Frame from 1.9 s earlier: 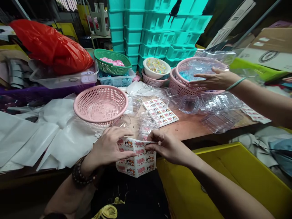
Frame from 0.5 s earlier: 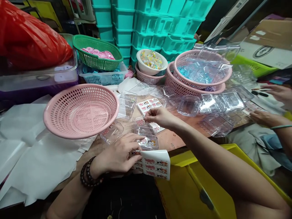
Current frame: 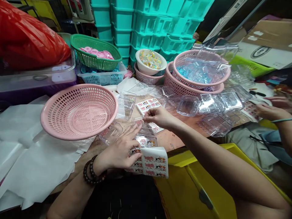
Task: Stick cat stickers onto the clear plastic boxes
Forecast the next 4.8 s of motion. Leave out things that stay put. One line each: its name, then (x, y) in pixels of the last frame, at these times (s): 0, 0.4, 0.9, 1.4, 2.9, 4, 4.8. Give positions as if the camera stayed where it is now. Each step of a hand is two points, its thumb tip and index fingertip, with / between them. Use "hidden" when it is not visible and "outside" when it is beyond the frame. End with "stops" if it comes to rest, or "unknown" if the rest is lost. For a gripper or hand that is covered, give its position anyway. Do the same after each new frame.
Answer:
cat sticker sheet: (150, 162) (148, 163) (147, 163) (146, 171) (146, 192) (149, 184) (145, 172)
cat sticker: hidden hidden hidden hidden (139, 172) (140, 142) (137, 138)
left hand: (140, 154)/(137, 154) (141, 154)/(138, 153) (140, 154)/(137, 153) (136, 158)/(131, 155) (138, 172)/(135, 162) (131, 177)/(135, 179) (127, 169)/(133, 170)
right hand: (142, 119)/(146, 120) (143, 120)/(145, 119) (153, 123)/(154, 134) (145, 139)/(148, 120) (147, 179)/(147, 174) (145, 140)/(148, 143) (140, 135)/(144, 138)

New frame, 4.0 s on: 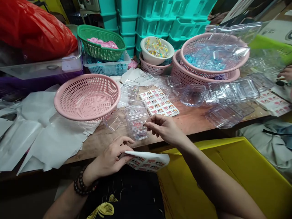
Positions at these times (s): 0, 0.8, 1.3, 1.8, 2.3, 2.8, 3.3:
cat sticker sheet: (146, 161) (143, 152) (142, 149) (147, 145) (149, 144) (149, 146) (149, 140)
clear plastic clamshell box: (137, 122) (137, 122) (137, 121) (138, 119) (141, 118) (142, 116) (143, 115)
left hand: (130, 154)/(133, 156) (127, 148)/(132, 150) (129, 145)/(133, 147) (135, 137)/(136, 138) (140, 134)/(142, 134) (142, 133)/(145, 132) (137, 132)/(140, 130)
right hand: (144, 122)/(147, 126) (140, 119)/(144, 123) (140, 121)/(145, 123) (138, 102)/(145, 109) (142, 102)/(144, 108) (145, 99)/(151, 100) (165, 104)/(169, 98)

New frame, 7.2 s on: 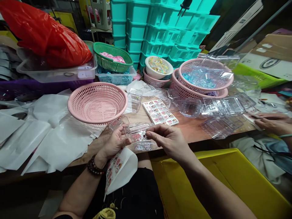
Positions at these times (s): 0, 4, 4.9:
cat sticker sheet: (120, 170) (127, 166) (126, 156)
clear plastic clamshell box: (118, 123) (118, 123) (228, 140)
left hand: (131, 139)/(133, 125) (124, 138)/(115, 140) (141, 134)/(140, 135)

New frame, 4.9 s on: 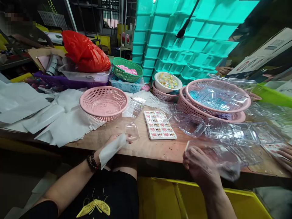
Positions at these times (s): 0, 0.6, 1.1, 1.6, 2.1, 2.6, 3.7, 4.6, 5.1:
cat sticker sheet: (112, 150) outside (145, 209) (148, 176) (128, 161) (131, 158) (109, 159) (104, 162) (105, 162)
clear plastic clamshell box: hidden hidden hidden hidden hidden hidden (134, 122) (126, 132) (125, 133)
left hand: (130, 134)/(131, 136) (192, 198)/(190, 182) (155, 184)/(144, 182) (148, 162)/(141, 165) (126, 157)/(126, 151) (130, 149)/(132, 147) (127, 124)/(133, 137) (120, 134)/(127, 130) (120, 134)/(126, 131)

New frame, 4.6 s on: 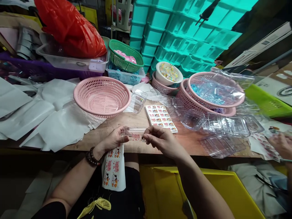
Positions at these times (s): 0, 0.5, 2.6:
cat sticker sheet: (114, 168) (115, 169) (153, 158)
left hand: (129, 137)/(133, 130) (130, 138)/(131, 131) (144, 126)/(134, 140)

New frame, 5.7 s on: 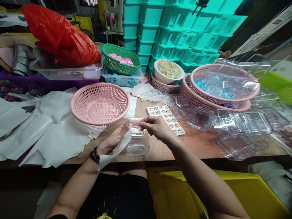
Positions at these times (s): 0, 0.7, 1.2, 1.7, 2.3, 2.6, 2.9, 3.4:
cat sticker sheet: hidden (117, 151) (118, 150) (119, 152) (121, 165) (128, 167) (133, 173) (136, 179)
clear plastic clamshell box: (136, 137) (136, 138) (137, 135) (149, 126) (142, 134) (145, 134) stops
cat sticker: (136, 127) (135, 126) (136, 124) (144, 124) hidden hidden hidden hidden
right hand: (136, 122)/(141, 127) (133, 123)/(140, 127) (148, 120)/(150, 124) (144, 134)/(157, 116) (139, 136)/(140, 126) (135, 156)/(141, 155) (139, 160)/(143, 152) (149, 173)/(139, 171)

